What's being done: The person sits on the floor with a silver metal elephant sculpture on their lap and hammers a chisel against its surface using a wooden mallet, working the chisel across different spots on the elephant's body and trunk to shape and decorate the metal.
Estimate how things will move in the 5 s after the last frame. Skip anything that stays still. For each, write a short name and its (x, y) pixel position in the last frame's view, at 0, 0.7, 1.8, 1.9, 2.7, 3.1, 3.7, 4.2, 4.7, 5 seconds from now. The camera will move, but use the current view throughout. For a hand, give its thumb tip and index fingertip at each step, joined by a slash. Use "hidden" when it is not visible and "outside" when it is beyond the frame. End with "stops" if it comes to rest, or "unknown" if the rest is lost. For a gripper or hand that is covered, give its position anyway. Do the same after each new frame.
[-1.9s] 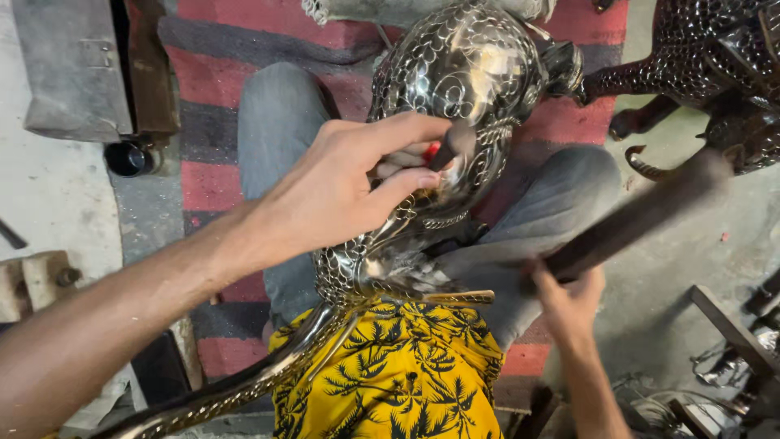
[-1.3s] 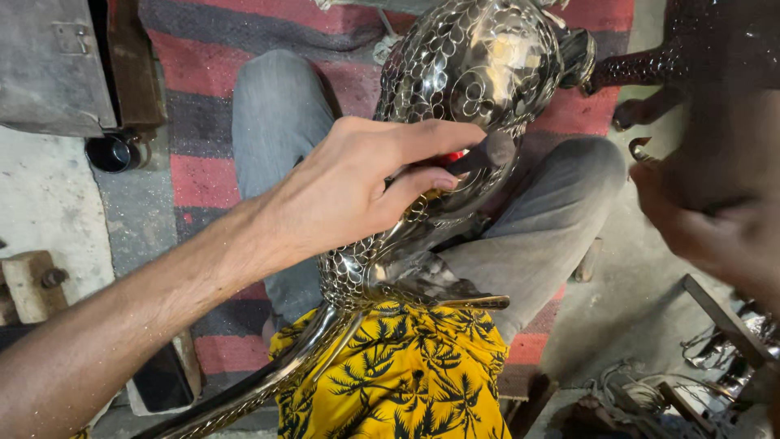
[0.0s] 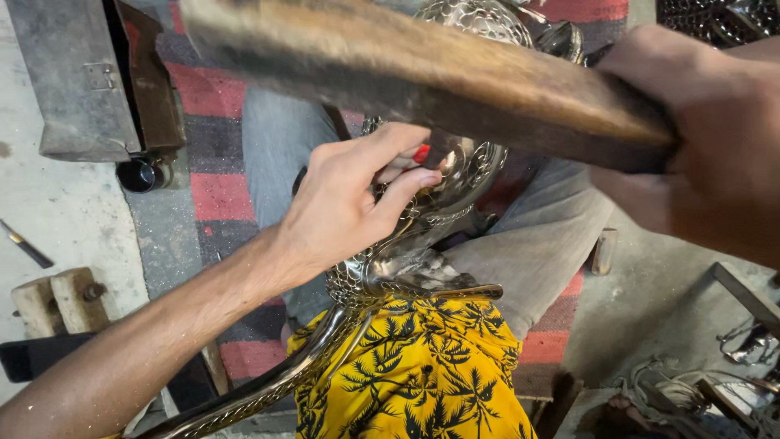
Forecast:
wooden mallet: (439, 79) (701, 105) (649, 254) (625, 251) (710, 161) (722, 119) (511, 109) (540, 117) (476, 163) (648, 157)
steel chisel with red band: (420, 151) (470, 167) (508, 199) (483, 154) (472, 184) (446, 187) (418, 179) (435, 182) (463, 194) (480, 202)
left hand: (424, 177)/(424, 132) (442, 191)/(460, 153) (452, 197)/(518, 183) (456, 192)/(494, 143) (451, 203)/(480, 159) (434, 206)/(452, 168) (419, 207)/(417, 175) (434, 209)/(440, 167) (442, 214)/(449, 185) (456, 221)/(484, 182)
right hand: (590, 159)/(591, 95) (594, 181)/(623, 189) (547, 250)/(555, 257) (534, 251)/(547, 255) (604, 193)/(646, 171) (629, 164)/(645, 170) (568, 170)/(598, 135) (583, 202)/(604, 140) (606, 203)/(628, 167) (596, 207)/(644, 195)

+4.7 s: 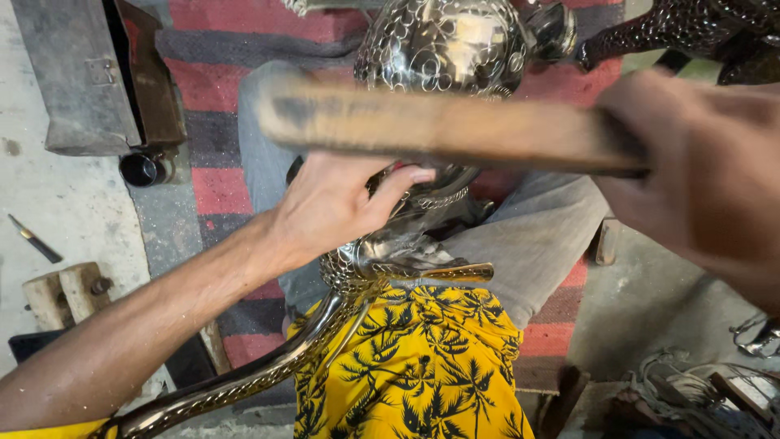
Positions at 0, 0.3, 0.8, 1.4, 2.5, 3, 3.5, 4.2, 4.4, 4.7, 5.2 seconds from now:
wooden mallet: (457, 128) (630, 113) (589, 203) (647, 220) (709, 134) (601, 115) (464, 168) (588, 123) (473, 162) (695, 131) (551, 186)
steel chisel with red band: (442, 156) (459, 164) (483, 207) (525, 217) (488, 161) (468, 169) (459, 169) (447, 169) (467, 178) (497, 190) (511, 213)
left hand: (422, 178)/(426, 146) (436, 184)/(462, 142) (434, 193)/(495, 193) (459, 201)/(522, 196) (471, 184)/(496, 143) (455, 191)/(462, 158) (439, 191)/(432, 175) (457, 187)/(451, 163) (457, 189)/(455, 167) (477, 205)/(501, 175) (465, 209)/(523, 199)
right hand: (589, 164)/(608, 122) (580, 169)/(628, 153) (531, 231)/(549, 235) (540, 230)/(556, 237) (624, 151)/(633, 171) (591, 169)/(621, 140) (579, 169)/(600, 122) (612, 176)/(615, 144) (605, 179)/(630, 138) (596, 179)/(618, 171) (535, 216)/(558, 217)

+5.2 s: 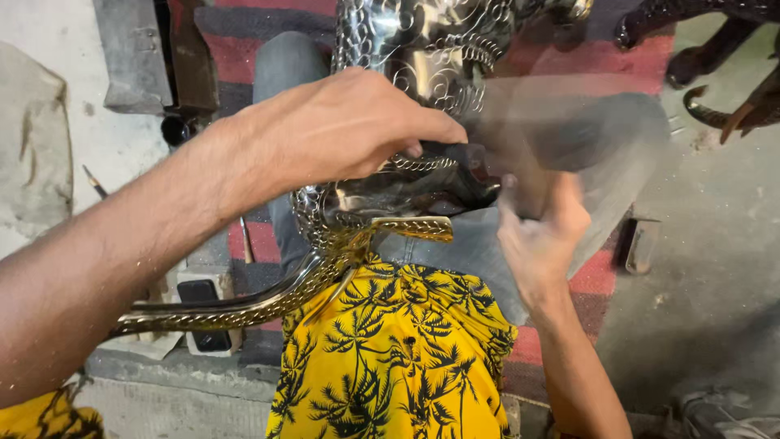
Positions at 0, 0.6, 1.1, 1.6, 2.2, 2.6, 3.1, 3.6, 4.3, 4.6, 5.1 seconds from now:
wooden mallet: (530, 146) (619, 85) (365, 92) (375, 136) (576, 143) (546, 108) (480, 128) (571, 147) (618, 214) (480, 167) (622, 131)
steel chisel with red band: (447, 154) (414, 135) (365, 133) (380, 123) (401, 110) (409, 134) (422, 147) (435, 159) (441, 180) (427, 172) (401, 157)
left hand: (396, 145)/(461, 136) (389, 149)/(412, 112) (373, 146)/(370, 122) (360, 156)/(351, 130) (398, 143)/(402, 95) (398, 151)/(410, 115) (399, 160)/(415, 131) (399, 166)/(436, 145) (392, 163)/(449, 165) (386, 170)/(431, 159) (380, 169)/(403, 138)
right hand: (511, 181)/(537, 183) (538, 142)/(578, 142) (541, 137)/(547, 100) (519, 132)/(542, 99) (531, 186)/(558, 179) (558, 179)/(600, 184) (534, 183)/(567, 165) (524, 189)/(549, 191) (497, 194)/(511, 206) (506, 189)/(528, 194) (526, 167)/(554, 165)

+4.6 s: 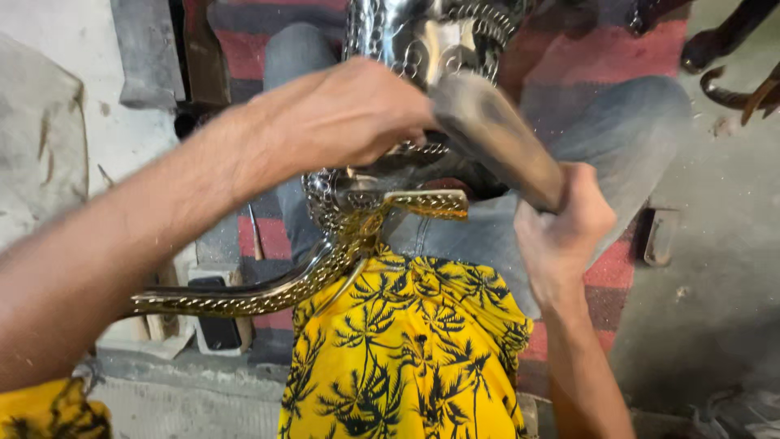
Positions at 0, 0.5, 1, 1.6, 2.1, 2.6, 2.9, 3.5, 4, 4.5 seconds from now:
wooden mallet: (502, 140) (661, 84) (459, 12) (373, 109) (615, 35) (655, 150) (573, 142) (610, 204) (517, 163) (609, 168)
steel chisel with red band: (451, 137) (425, 119) (382, 115) (378, 94) (374, 75) (453, 127) (453, 137) (460, 166) (460, 179) (461, 142)
left hand: (408, 137)/(456, 123) (403, 133)/(428, 97) (393, 127)/(390, 99) (373, 146)/(372, 116) (391, 97)/(385, 58) (423, 139)/(460, 108) (412, 135)/(460, 118) (434, 150)/(461, 158) (427, 153)/(435, 158) (421, 143)/(466, 128)
right hand: (529, 163)/(554, 167) (554, 133)/(586, 125) (538, 84)/(592, 37) (552, 118)/(582, 71) (582, 117)/(630, 77) (535, 187)/(554, 189) (524, 170)/(548, 178) (496, 174)/(505, 183) (467, 170)/(491, 167) (486, 154)/(505, 164)

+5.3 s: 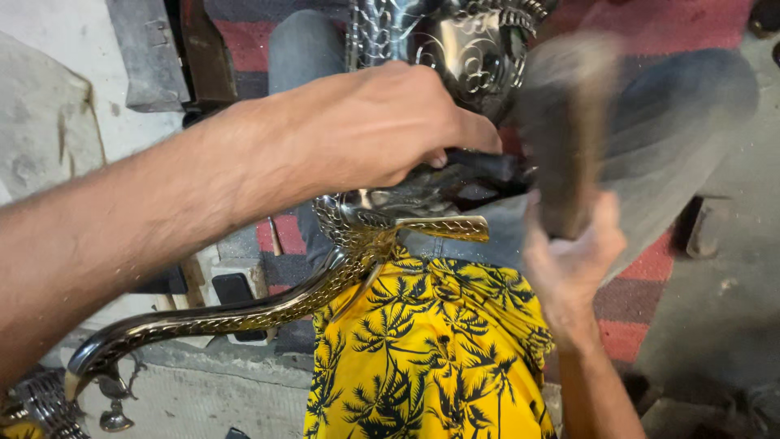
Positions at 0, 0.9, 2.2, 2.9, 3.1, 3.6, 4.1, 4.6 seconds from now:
wooden mallet: (569, 137) (446, 64) (634, 62) (664, 118) (644, 120) (542, 131) (544, 142) (618, 176)
steel chisel with red band: (478, 163) hidden (469, 112) (480, 124) (485, 129) (487, 146) (481, 157) (478, 167)
left hand: (424, 155)/(488, 146) (409, 138)/(410, 100) (444, 143)/(472, 89) (443, 146)/(475, 104) (447, 148)/(488, 106) (439, 145)/(497, 124) (426, 151)/(481, 142) (420, 160)/(483, 149)
right hand: (537, 195)/(563, 189) (577, 119)/(608, 81) (556, 140)/(593, 106) (569, 164)/(587, 166) (560, 159)/(590, 155) (524, 194)/(547, 189) (507, 204)/(528, 199) (520, 198)/(538, 205)

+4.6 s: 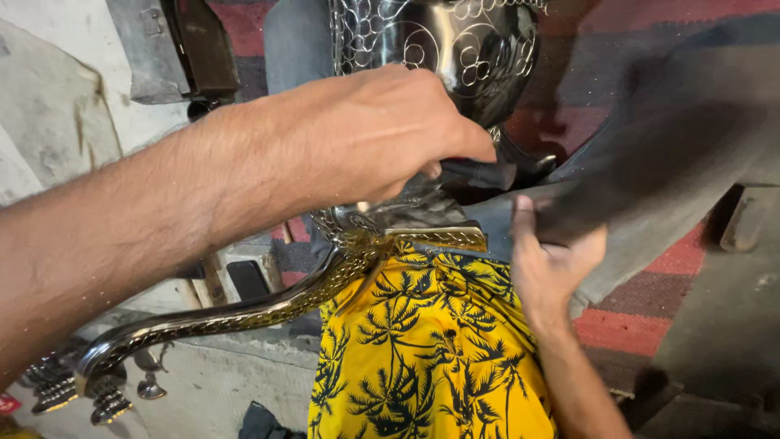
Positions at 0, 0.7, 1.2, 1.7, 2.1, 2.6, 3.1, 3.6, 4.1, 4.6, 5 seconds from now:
wooden mallet: (646, 171) (656, 205) (703, 70) (346, 31) (339, 86) (566, 27) (689, 171) (663, 210) (524, 80) (441, 15) outside
steel chisel with red band: (475, 172) (464, 182) (316, 88) (325, 124) (348, 116) (387, 103) (464, 157) (452, 166) (422, 124) (382, 95) (343, 98)
left hand: (409, 164)/(482, 150) (406, 182)/(446, 172) (349, 114)/(310, 59) (354, 143)/(316, 118) (363, 132)/(346, 110) (384, 137)/(385, 78) (398, 150)/(484, 132) (401, 156)/(469, 151) (393, 145)/(437, 101) (372, 126)/(366, 75) (349, 130)/(329, 88)
right hand: (531, 194)/(552, 202) (507, 199)/(523, 209) (578, 173)/(610, 163) (553, 88)/(578, 23) (506, 98)/(495, 26) (556, 138)/(611, 118) (557, 177)/(572, 185) (527, 194)/(547, 199) (549, 160)/(589, 158) (546, 68)/(595, 31) (527, 52)/outside

